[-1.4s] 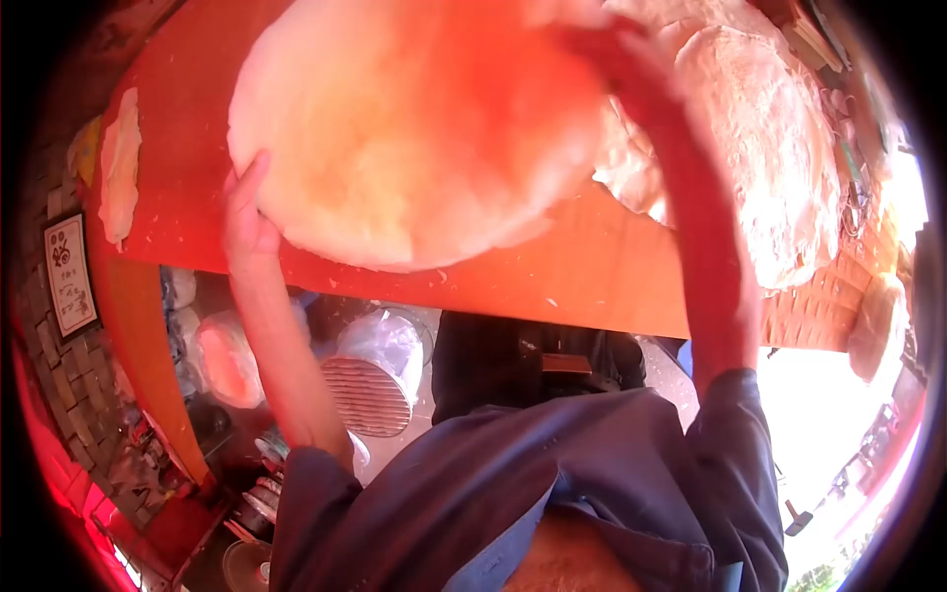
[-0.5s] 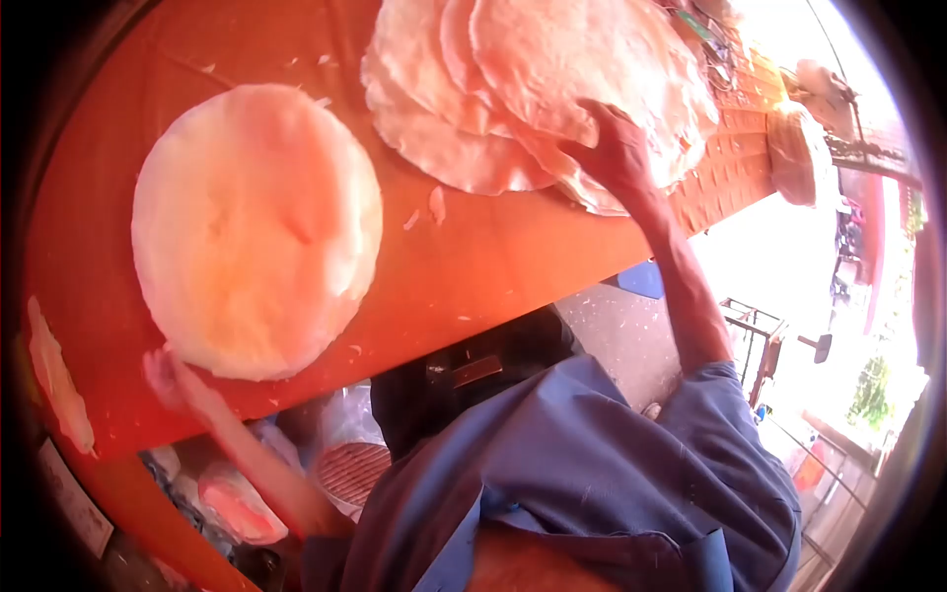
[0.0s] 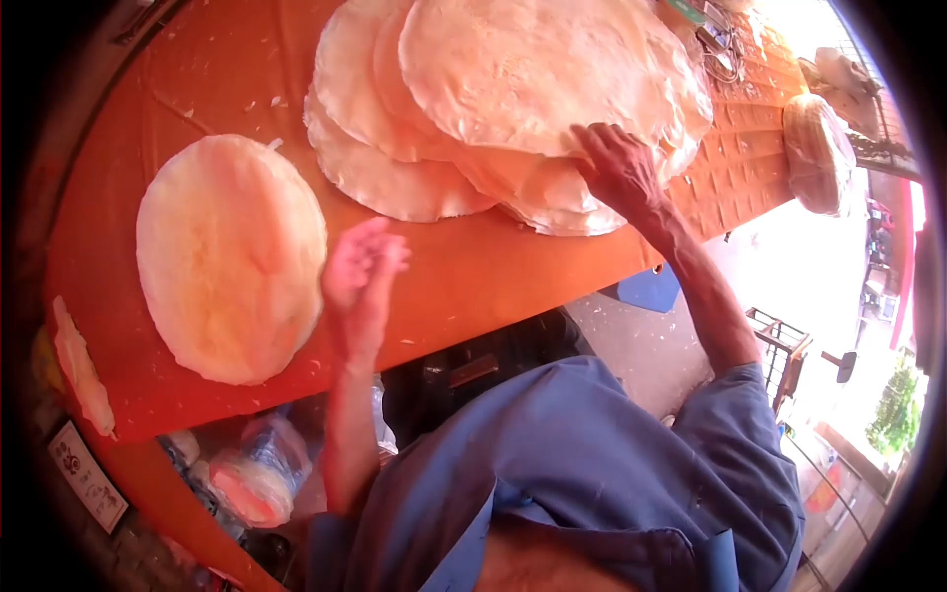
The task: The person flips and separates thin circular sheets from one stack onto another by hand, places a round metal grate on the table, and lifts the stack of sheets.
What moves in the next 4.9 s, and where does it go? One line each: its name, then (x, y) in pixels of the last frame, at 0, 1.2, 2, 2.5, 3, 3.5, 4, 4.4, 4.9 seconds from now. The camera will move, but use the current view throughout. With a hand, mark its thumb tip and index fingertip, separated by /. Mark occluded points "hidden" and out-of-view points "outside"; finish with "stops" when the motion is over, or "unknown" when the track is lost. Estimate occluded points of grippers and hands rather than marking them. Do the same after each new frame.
bunch of thin round sheets: (540, 68) (526, 96) (522, 125) (545, 70) (559, 75) (564, 107) (577, 122) (578, 123) (589, 113)
left hand: (390, 245)/(383, 223) (480, 169)/(479, 154) (431, 195)/(447, 180) (444, 168)/(465, 155) (523, 184)/(517, 185) (523, 184)/(523, 177) (555, 165)/(554, 154) (555, 158)/(568, 148) (549, 196)/(559, 180)
right hand: (587, 150)/(579, 134) (538, 170)/(538, 170) (542, 226)/(534, 218) (647, 89)/(645, 82) (638, 9)/(656, 8) (610, 152)/(605, 151) (564, 192)/(569, 149) (576, 179)/(582, 139) (644, 97)/(637, 93)

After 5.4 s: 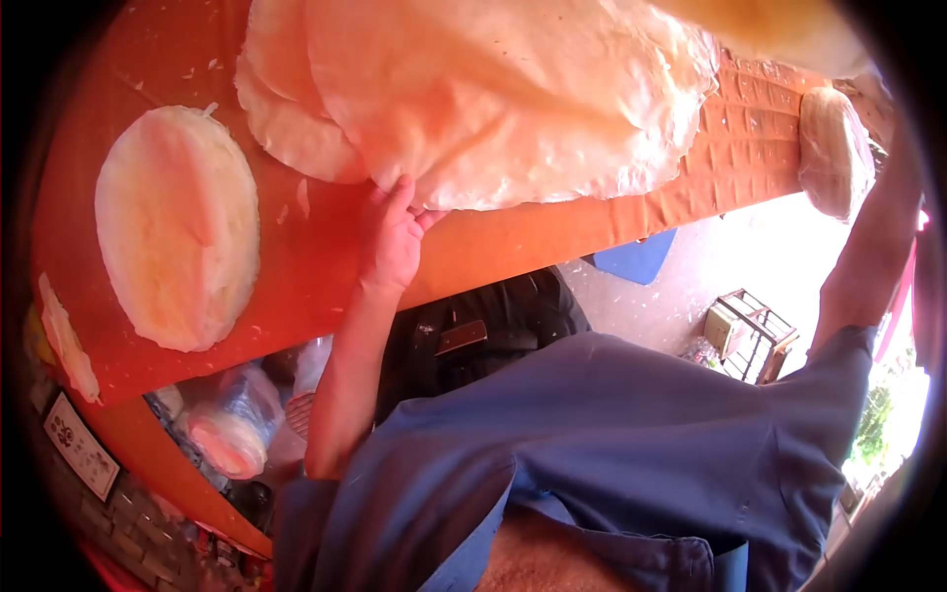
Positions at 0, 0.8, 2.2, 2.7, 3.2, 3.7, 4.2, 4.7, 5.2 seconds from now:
bunch of thin round sheets: (762, 25) (440, 110) (779, 50) (582, 73) (587, 87) (774, 51) outside outside outside
left hand: (406, 178)/(415, 165) (391, 222)/(410, 207) (491, 146)/(460, 133) (508, 151)/(502, 156) (523, 136)/(535, 142) (473, 118)/(473, 109) (479, 58)/(482, 62) (450, 35)/(470, 30) (491, 36)/(499, 25)

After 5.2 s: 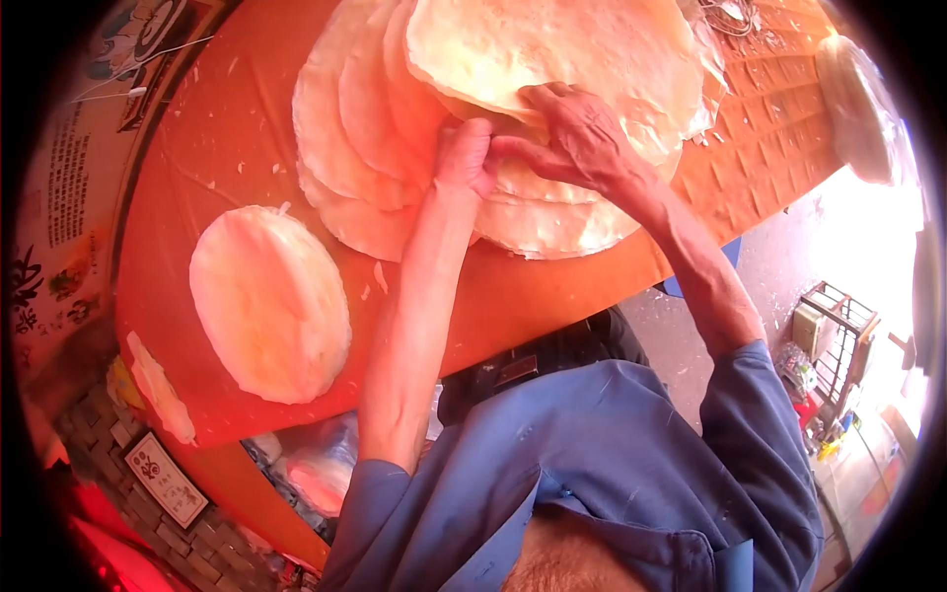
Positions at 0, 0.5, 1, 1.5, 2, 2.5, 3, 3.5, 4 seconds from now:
bunch of thin round sheets: (559, 52) (564, 94) (733, 54) (542, 134) (523, 155) (516, 142) (398, 216) (442, 166) (447, 166)
left hand: (497, 116)/(502, 102) (565, 187)/(576, 172) (490, 241)/(495, 228) (469, 266)/(493, 253) (466, 274)/(486, 259) (484, 281)/(494, 265) (288, 297)/(303, 257) (357, 260)/(350, 247) (304, 276)/(303, 262)
right hand: (516, 139)/(541, 113) (592, 186)/(600, 171) unknown

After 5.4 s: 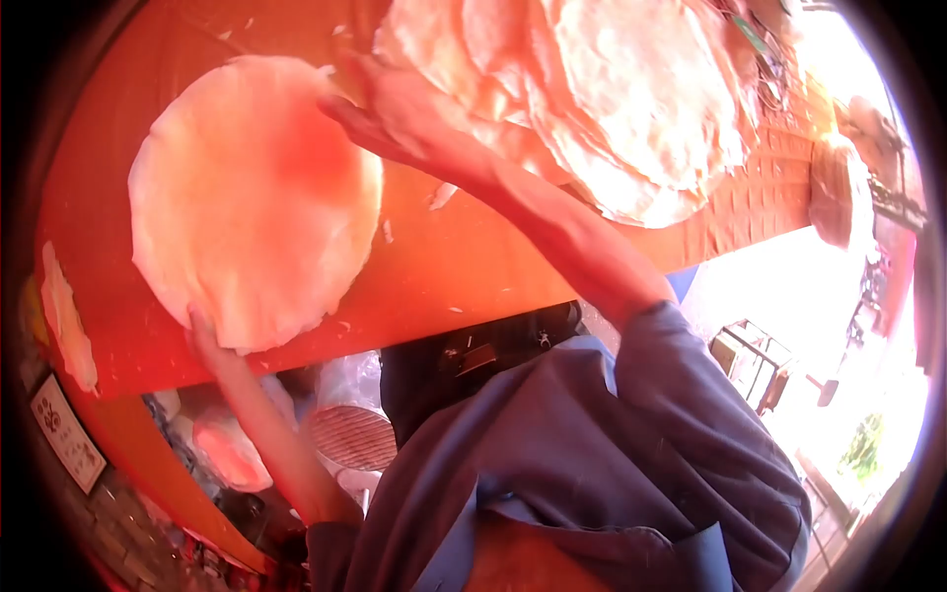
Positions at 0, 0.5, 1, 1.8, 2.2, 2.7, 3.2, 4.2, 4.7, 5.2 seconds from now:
bunch of thin round sheets: (648, 81) (663, 84) (739, 60) (690, 138) (688, 145) (654, 136) (763, 148) (668, 167) (648, 150) (709, 100)
left hand: (191, 306)/(195, 291) (245, 266)/(213, 249) (551, 205)/(539, 185) (603, 176)/(599, 142) (637, 205)/(614, 155) (580, 195)/(561, 160) (552, 199)/(529, 164) (547, 185)/(578, 170) (561, 193)/(554, 163) (556, 171)/(547, 159)
right hand: (336, 114)/(347, 59) (637, 159)/(644, 116) (784, 84)/(777, 81) (642, 245)/(650, 201) (658, 228)/(659, 205) (617, 215)/(624, 204) (883, 138)/(878, 146) (633, 234)/(639, 220) (629, 234)/(622, 224) (722, 147)/(712, 149)

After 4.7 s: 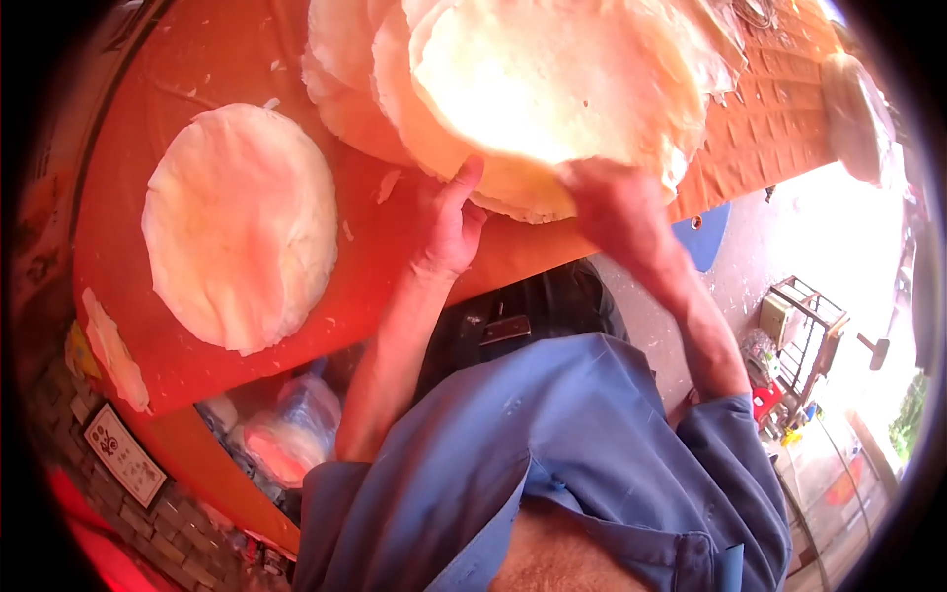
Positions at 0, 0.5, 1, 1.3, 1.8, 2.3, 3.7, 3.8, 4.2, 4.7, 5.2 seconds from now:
bunch of thin round sheets: (555, 86) (611, 6) (566, 23) (563, 23) (564, 22) (694, 59) (544, 112) (536, 119) (525, 128) (688, 48) (525, 78)
left hand: (469, 160)/(472, 132) (467, 138)/(465, 129) (486, 93)/(484, 90) (500, 68)/(495, 60) (529, 52)/(514, 45) (491, 145)/(497, 130) (428, 191)/(477, 174) (429, 191)/(484, 173) (445, 187)/(465, 164) (433, 197)/(433, 184) (463, 203)/(465, 178)
right hand: (580, 188)/(570, 179) (649, 56)/(641, 62) (597, 99)/(594, 102) (580, 84)/(586, 90) (556, 89)/(563, 78) (786, 8)/(792, 26) (547, 214)/(550, 211) (523, 227)/(530, 225) (517, 251)/(516, 206) (709, 91)/(691, 64) (569, 158)/(556, 147)

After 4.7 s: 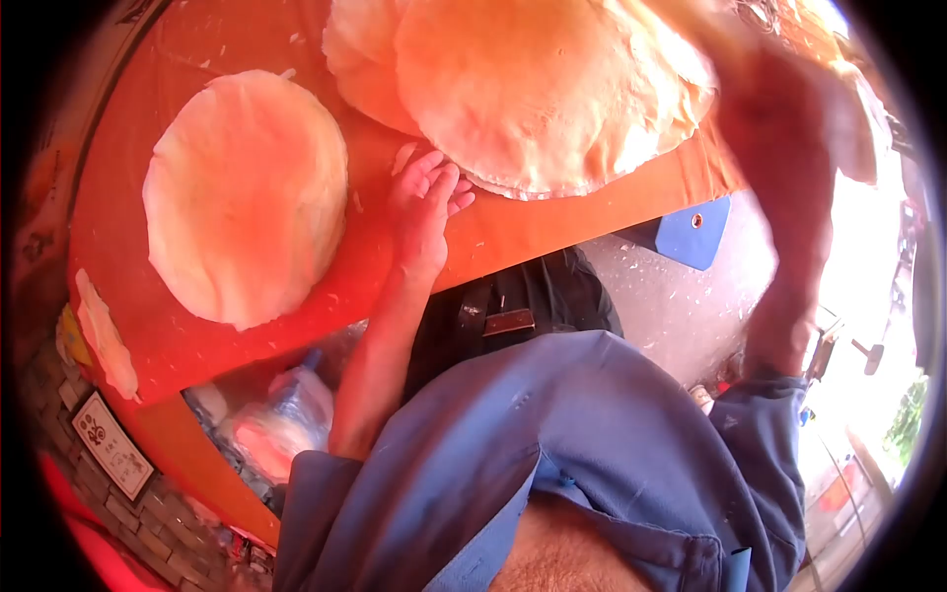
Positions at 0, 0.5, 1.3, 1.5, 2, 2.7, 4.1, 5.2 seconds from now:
bunch of thin round sheets: (703, 27) (546, 57) (538, 66) (640, 61) (838, 60) (530, 107) (848, 98) outside
left hand: (449, 167)/(448, 158) (481, 171)/(483, 148) (516, 143)/(516, 121) (488, 177)/(487, 156) (450, 185)/(455, 163) (426, 207)/(469, 189) outside (625, 18)/(619, 12)
right hand: (722, 64)/(705, 40) (585, 135)/(572, 124) (576, 142)/(575, 116) (720, 32)/(721, 41) unknown

